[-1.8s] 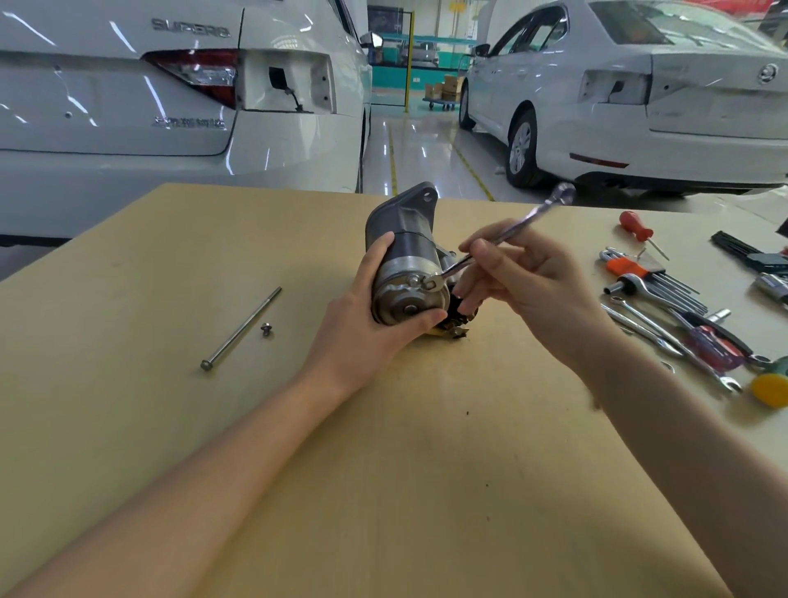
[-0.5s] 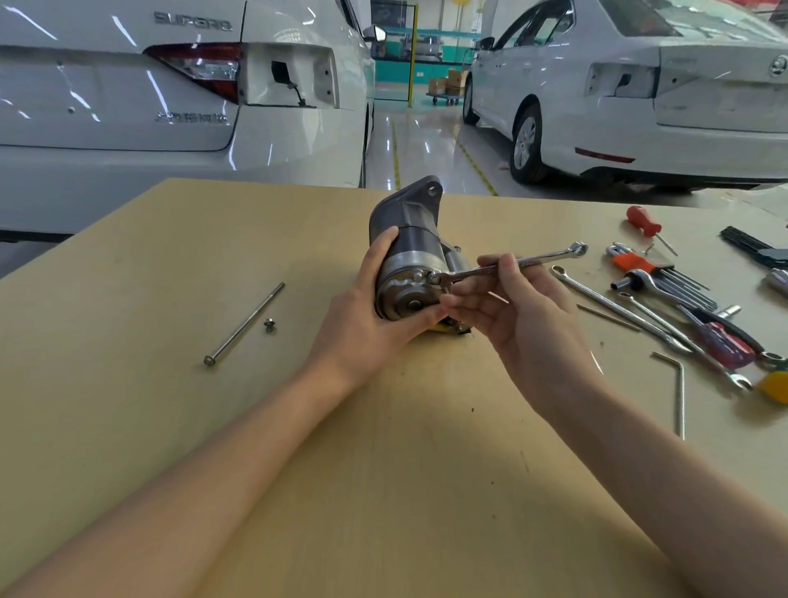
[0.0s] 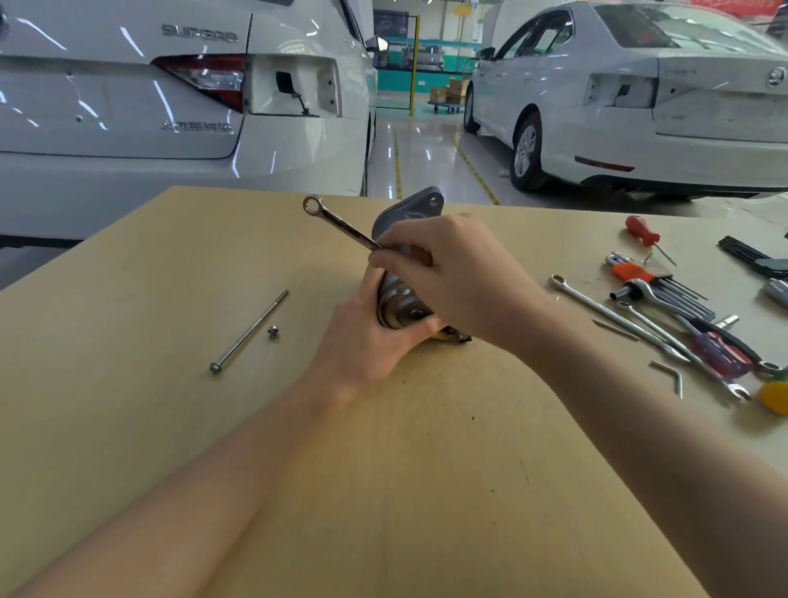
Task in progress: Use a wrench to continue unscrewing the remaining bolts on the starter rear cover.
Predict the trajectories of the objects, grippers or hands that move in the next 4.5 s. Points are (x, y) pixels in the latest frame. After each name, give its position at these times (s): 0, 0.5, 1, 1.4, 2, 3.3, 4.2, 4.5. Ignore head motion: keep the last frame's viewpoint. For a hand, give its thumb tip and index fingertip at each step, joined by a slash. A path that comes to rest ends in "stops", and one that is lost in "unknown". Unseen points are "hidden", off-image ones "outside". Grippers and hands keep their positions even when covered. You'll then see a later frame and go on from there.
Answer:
silver combination wrench: (367, 243) (510, 277) (507, 280) (509, 264) (489, 194) (510, 257) (452, 250) (500, 275)
left hand: (438, 324)/(414, 278) (448, 322)/(403, 234) (454, 322)/(404, 232) (448, 323)/(403, 234) (448, 323)/(404, 237) (454, 318)/(402, 231) unknown
right hand: (374, 252)/(370, 260) (501, 267)/(483, 278) (493, 269)/(474, 276) (493, 260)/(476, 267) (467, 211)/(453, 240) (499, 257)/(476, 266) (434, 265)/(425, 280) (492, 264)/(475, 272)

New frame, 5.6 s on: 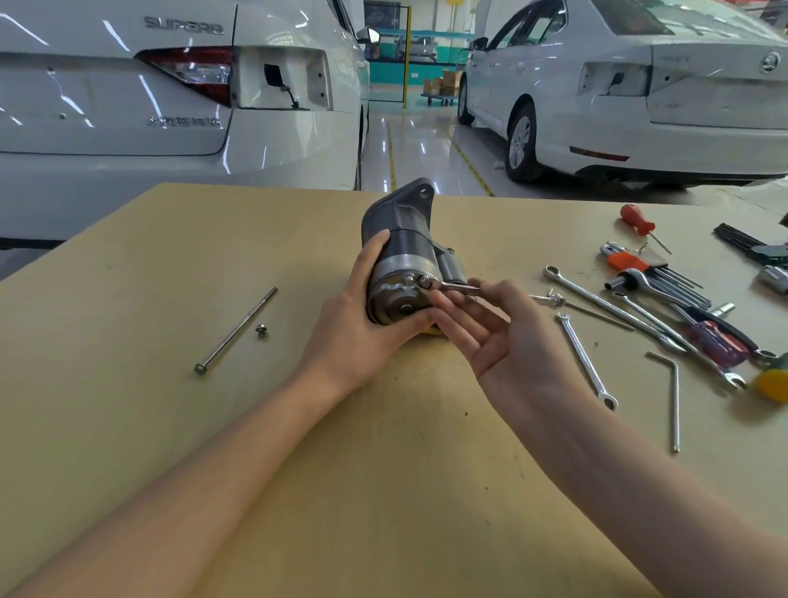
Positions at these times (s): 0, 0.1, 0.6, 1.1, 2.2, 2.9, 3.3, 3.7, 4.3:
silver combination wrench: (490, 292) (495, 287) (348, 263) (489, 286) (489, 297) (488, 297) (482, 297) (365, 226) (486, 297)
left hand: (442, 315)/(393, 223) (443, 315)/(392, 224) (414, 319)/(396, 286) (443, 316)/(393, 226) (443, 315)/(393, 224) (441, 315)/(392, 224) (445, 315)/(393, 223) (432, 318)/(403, 254) (443, 313)/(391, 226)
right hand: (470, 285)/(463, 279) (472, 278)/(465, 274) (353, 254)/(363, 258) (480, 264)/(468, 279) (469, 280)/(465, 283) (468, 283)/(468, 282) (468, 285)/(467, 283) (371, 237)/(369, 227) (471, 293)/(471, 287)

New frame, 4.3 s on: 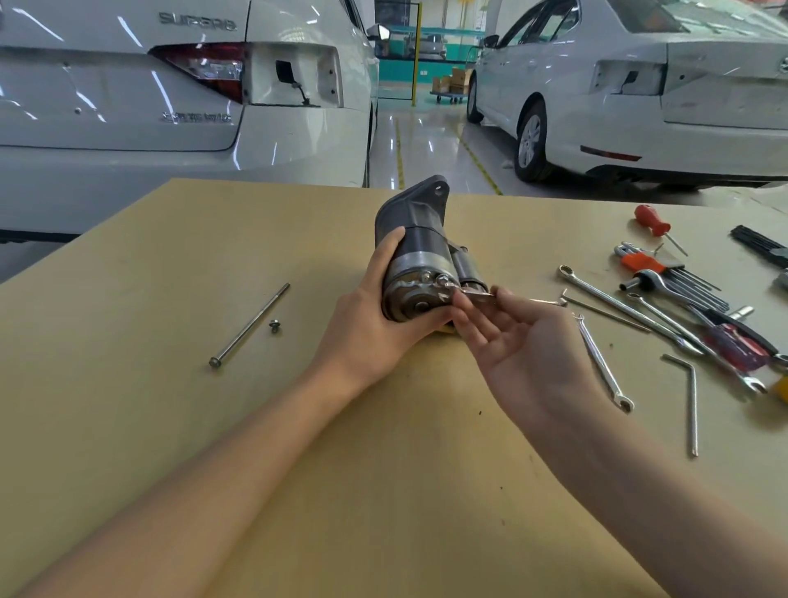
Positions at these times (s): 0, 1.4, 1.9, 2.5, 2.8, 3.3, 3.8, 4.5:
silver combination wrench: (502, 296) (524, 270) (511, 284) (518, 273) (512, 228) (355, 258) (508, 285) (518, 247)
left hand: (458, 312)/(407, 224) (461, 316)/(410, 223) (459, 312)/(408, 223) (458, 314)/(408, 222) (452, 315)/(408, 225) (446, 315)/(422, 286) (457, 313)/(408, 225) (456, 314)/(409, 223)
right hand: (487, 292)/(489, 286) (500, 263)/(489, 271) (493, 274)/(489, 273) (500, 267)/(491, 266) (483, 239)/(479, 244) (375, 262)/(350, 267) (498, 278)/(497, 274) (494, 246)/(489, 250)

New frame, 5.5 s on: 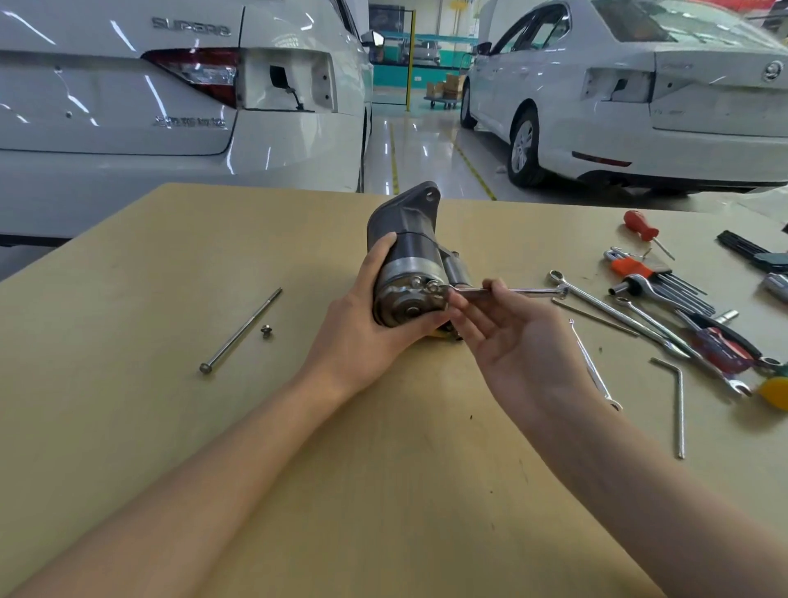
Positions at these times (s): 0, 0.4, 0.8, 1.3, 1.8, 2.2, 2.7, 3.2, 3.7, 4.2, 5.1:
silver combination wrench: (500, 292) (498, 293) (384, 226) (504, 225) (498, 291) (506, 267) (351, 293) (510, 284) (496, 296) (397, 221) (497, 300)
left hand: (454, 319)/(402, 227) (450, 316)/(399, 224) (440, 321)/(405, 249) (445, 324)/(401, 233) (453, 316)/(401, 225) (446, 319)/(400, 229) (417, 325)/(402, 327) (449, 318)/(400, 229) (451, 317)/(400, 227) (443, 321)/(405, 243) (449, 321)/(400, 230)
right hand: (485, 285)/(483, 282) (479, 283)/(475, 281) (396, 242)/(385, 237) (470, 232)/(468, 237) (476, 279)/(476, 280) (483, 261)/(484, 266) (373, 281)/(357, 284) (487, 276)/(485, 276) (476, 288)/(475, 288) (398, 239)/(386, 233) (478, 299)/(476, 292)

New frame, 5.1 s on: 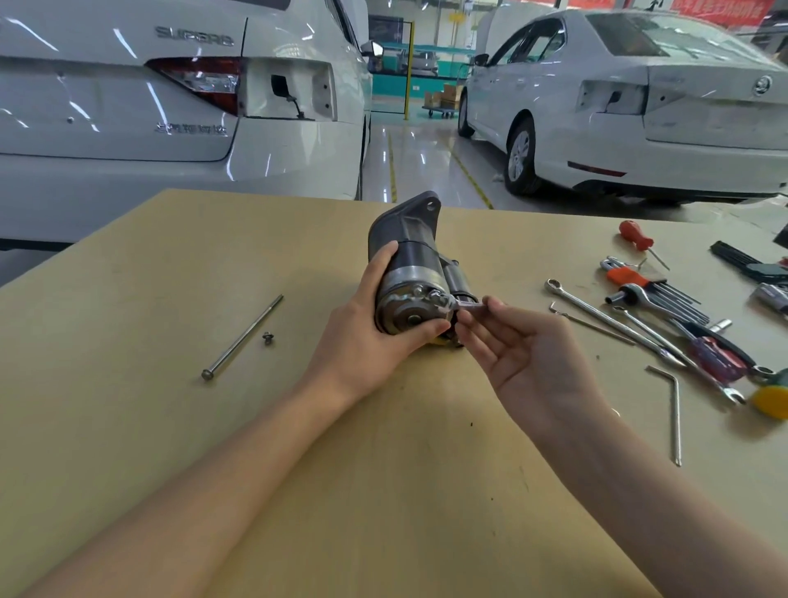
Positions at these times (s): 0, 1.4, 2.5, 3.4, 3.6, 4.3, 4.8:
silver combination wrench: (496, 308) (481, 224) (509, 274) (504, 308) (499, 312) (383, 241) (512, 258)
left hand: (449, 328)/(401, 239) (444, 327)/(402, 239) (447, 328)/(402, 238) (448, 326)/(401, 237) (447, 328)/(400, 237) (432, 332)/(409, 267) (444, 329)/(400, 240)
right hand: (478, 307)/(476, 300) (469, 231)/(466, 226) (479, 275)/(481, 274) (482, 304)/(488, 297) (475, 307)/(482, 302) (407, 260)/(385, 246) (482, 259)/(476, 261)

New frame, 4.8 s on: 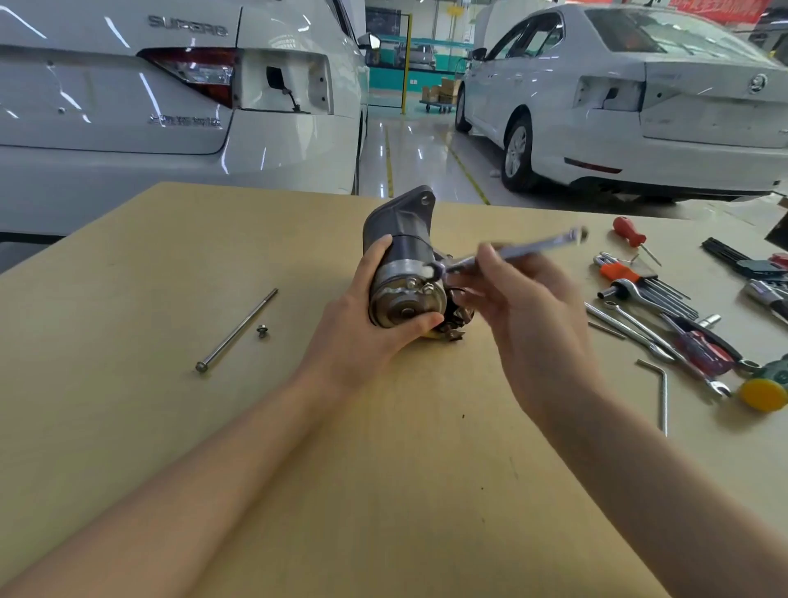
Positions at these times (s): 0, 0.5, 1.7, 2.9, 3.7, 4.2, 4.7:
silver combination wrench: (506, 253) (499, 293) (488, 237) (493, 309) (497, 305) (356, 284) (510, 286)
left hand: (438, 323)/(395, 234) (441, 319)/(396, 232) (439, 323)/(397, 235) (441, 320)/(394, 230) (445, 320)/(397, 229) (419, 324)/(404, 303) (442, 322)/(397, 232)
right hand: (476, 253)/(470, 255) (475, 285)/(479, 283) (459, 250)/(459, 247) (462, 301)/(461, 292) (468, 301)/(472, 290) (377, 269)/(356, 269) (486, 283)/(487, 287)

